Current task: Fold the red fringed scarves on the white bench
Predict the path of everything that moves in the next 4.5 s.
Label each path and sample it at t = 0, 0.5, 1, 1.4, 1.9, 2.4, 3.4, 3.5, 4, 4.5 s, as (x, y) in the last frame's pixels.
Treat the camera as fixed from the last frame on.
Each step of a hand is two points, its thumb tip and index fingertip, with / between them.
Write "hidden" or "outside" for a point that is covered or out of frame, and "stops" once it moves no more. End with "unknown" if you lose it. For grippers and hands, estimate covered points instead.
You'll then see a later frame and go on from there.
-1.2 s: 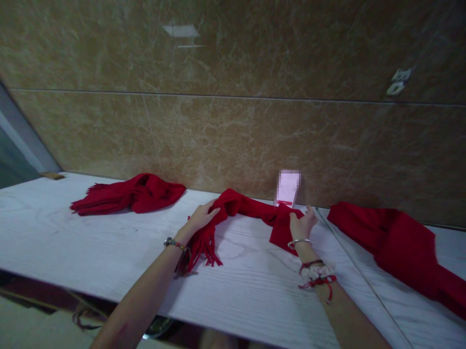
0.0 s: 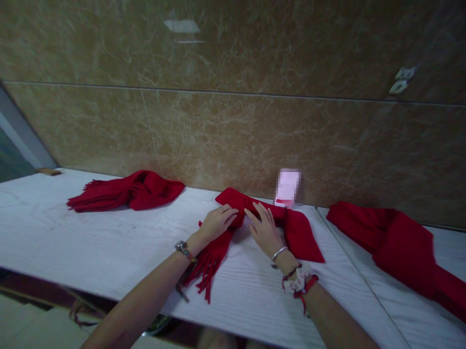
red fringed scarf: (246, 207) (246, 207) (246, 207) (238, 206) (244, 209) (247, 215) (251, 216) (251, 217) (246, 217) (244, 207)
left hand: (234, 215)/(239, 213) (235, 218)/(234, 219) (233, 214)/(232, 216) (177, 197)/(174, 196) (211, 212)/(212, 203) (175, 197)/(178, 192) (210, 211)/(204, 201) (212, 209)/(208, 198) (226, 218)/(228, 208) (212, 209)/(203, 200)
right hand: (252, 223)/(243, 210) (252, 223)/(242, 212) (253, 221)/(247, 220) (288, 216)/(280, 211) (256, 227)/(255, 217) (328, 204)/(324, 199) (340, 205)/(333, 199) (336, 205)/(331, 196) (270, 221)/(267, 217) (325, 205)/(321, 205)

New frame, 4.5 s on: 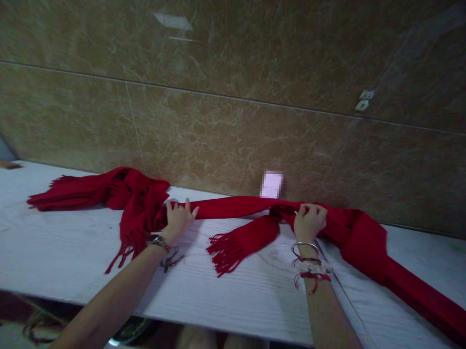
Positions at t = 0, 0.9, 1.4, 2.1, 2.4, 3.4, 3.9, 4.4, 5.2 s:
red fringed scarf: (229, 207) (228, 218) (228, 215) (221, 214) (225, 217) (223, 227) (219, 217) (211, 217) (211, 223)
left hand: (197, 208)/(189, 200) (201, 204)/(208, 200) (199, 200)/(203, 195) (175, 197)/(180, 188) (216, 215)/(222, 204) (223, 222)/(230, 217) (194, 194)/(197, 197) (172, 190)/(174, 183) (182, 191)/(186, 193)
right hand: (303, 205)/(300, 205) (249, 223)/(244, 217) (257, 211)/(254, 213) (267, 211)/(262, 210) (246, 218)/(245, 219) (239, 221)/(236, 221) (264, 216)/(255, 211) (275, 211)/(266, 204) (264, 221)/(261, 221)

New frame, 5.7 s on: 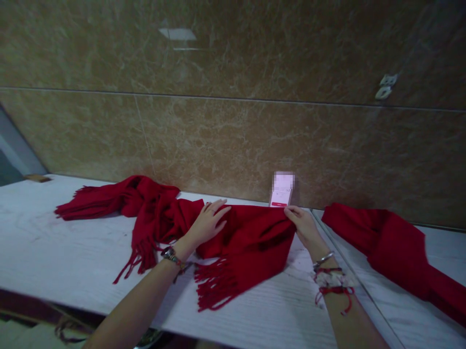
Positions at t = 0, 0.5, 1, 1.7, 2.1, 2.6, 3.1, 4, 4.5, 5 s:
red fringed scarf: (229, 229) (225, 230) (215, 216) (213, 215) (224, 217) (219, 215) (219, 212) (217, 213) (220, 219) (220, 216)
left hand: (222, 219)/(229, 208) (217, 223)/(225, 213) (231, 239)/(240, 229) (230, 235)/(241, 226) (212, 217)/(225, 213) (220, 231)/(235, 224) (225, 226)/(231, 217) (218, 233)/(235, 228) (218, 219)/(228, 217) (216, 230)/(226, 221)
right hand: (282, 210)/(281, 211) (282, 229)/(279, 227) (289, 210)/(289, 210) (271, 225)/(275, 228) (291, 214)/(294, 211) (261, 234)/(258, 220) (267, 226)/(257, 217) (271, 222)/(274, 215) (298, 213)/(297, 210) (297, 241)/(292, 217)

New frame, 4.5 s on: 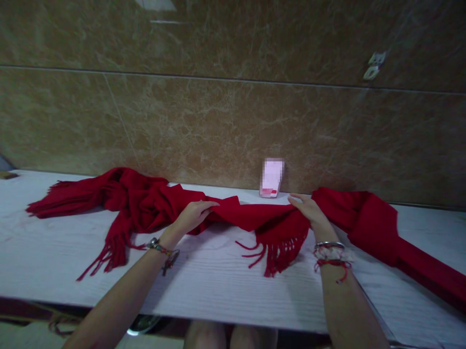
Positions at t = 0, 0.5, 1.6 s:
left hand: (208, 208)/(218, 206) (208, 219)/(217, 210) (208, 219)/(218, 213)
right hand: (286, 198)/(286, 195) (286, 224)/(281, 203) (282, 218)/(272, 205)

